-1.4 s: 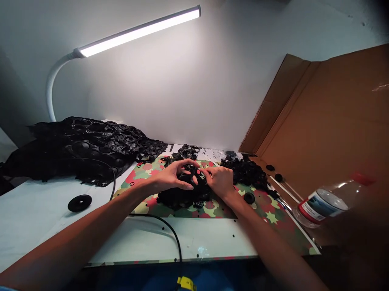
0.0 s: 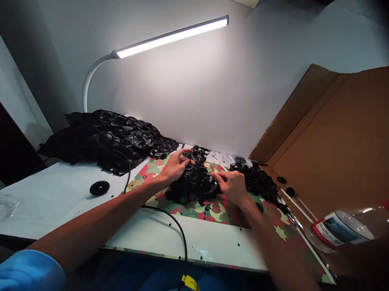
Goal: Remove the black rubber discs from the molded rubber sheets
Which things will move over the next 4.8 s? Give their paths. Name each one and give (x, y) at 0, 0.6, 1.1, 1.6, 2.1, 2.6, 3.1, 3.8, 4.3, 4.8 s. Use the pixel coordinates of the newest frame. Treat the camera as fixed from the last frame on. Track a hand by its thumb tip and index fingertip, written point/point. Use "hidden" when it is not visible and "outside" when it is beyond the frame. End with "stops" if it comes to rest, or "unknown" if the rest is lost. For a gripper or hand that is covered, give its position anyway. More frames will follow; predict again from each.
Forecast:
metal tweezers: (212, 174) (249, 166) (231, 163) (217, 170) (215, 172) (215, 174) (215, 174) (215, 176) (211, 175) (218, 170)
left hand: (194, 162)/(194, 153) (193, 159)/(192, 157) (193, 174)/(200, 162) (199, 175)/(209, 166) (200, 178)/(209, 167) (209, 179)/(209, 161) (208, 178)/(207, 162) (207, 179)/(207, 161) (204, 177)/(198, 163) (209, 182)/(206, 163)
right hand: (212, 171)/(213, 180) (251, 164)/(252, 170) (232, 162)/(233, 171) (219, 171)/(218, 175) (217, 172)/(218, 179) (216, 174)/(217, 182) (216, 174)/(217, 181) (215, 175)/(218, 184) (212, 173)/(216, 183) (218, 170)/(220, 179)

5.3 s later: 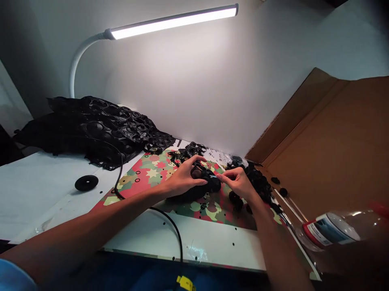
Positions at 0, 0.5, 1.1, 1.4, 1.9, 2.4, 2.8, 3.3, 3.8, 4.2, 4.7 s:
black molded rubber sheet: (194, 187) (194, 188) (192, 189) (196, 186) (194, 179) (190, 183) (189, 183) (189, 183) (195, 189) (199, 194) (196, 193)
metal tweezers: (216, 175) (215, 178) (218, 176) (216, 172) (212, 168) (207, 174) (207, 174) (205, 177) (220, 196) (230, 230) (243, 233)
left hand: (208, 182)/(207, 165) (206, 182)/(207, 167) (205, 187)/(195, 172) (207, 186)/(194, 171) (204, 169)/(198, 161) (203, 169)/(198, 164) (202, 169)/(199, 163) (198, 165)/(196, 159) (205, 174)/(207, 171) (196, 194)/(202, 193) (185, 192)/(196, 189)
right hand: (217, 175)/(227, 187) (215, 176)/(225, 188) (211, 176)/(220, 184) (213, 172)/(219, 178) (211, 167)/(215, 175) (208, 173)/(211, 181) (206, 173)/(208, 181) (208, 174)/(211, 183) (225, 195)/(230, 207) (231, 231)/(233, 240) (245, 232)/(244, 238)

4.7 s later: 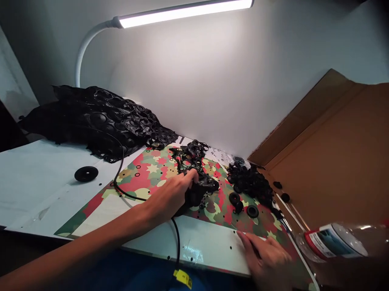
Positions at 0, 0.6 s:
metal tweezers: (242, 236) (211, 221)
left hand: (185, 190)/(196, 188) (197, 200)/(204, 194)
right hand: (244, 235)/(242, 241) (210, 221)/(213, 229)

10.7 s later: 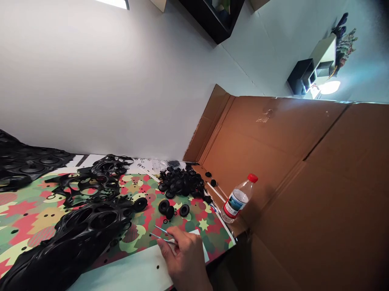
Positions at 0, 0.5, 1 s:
right hand: (159, 241)/(162, 242) (161, 241)/(162, 239) (161, 248)/(167, 240)

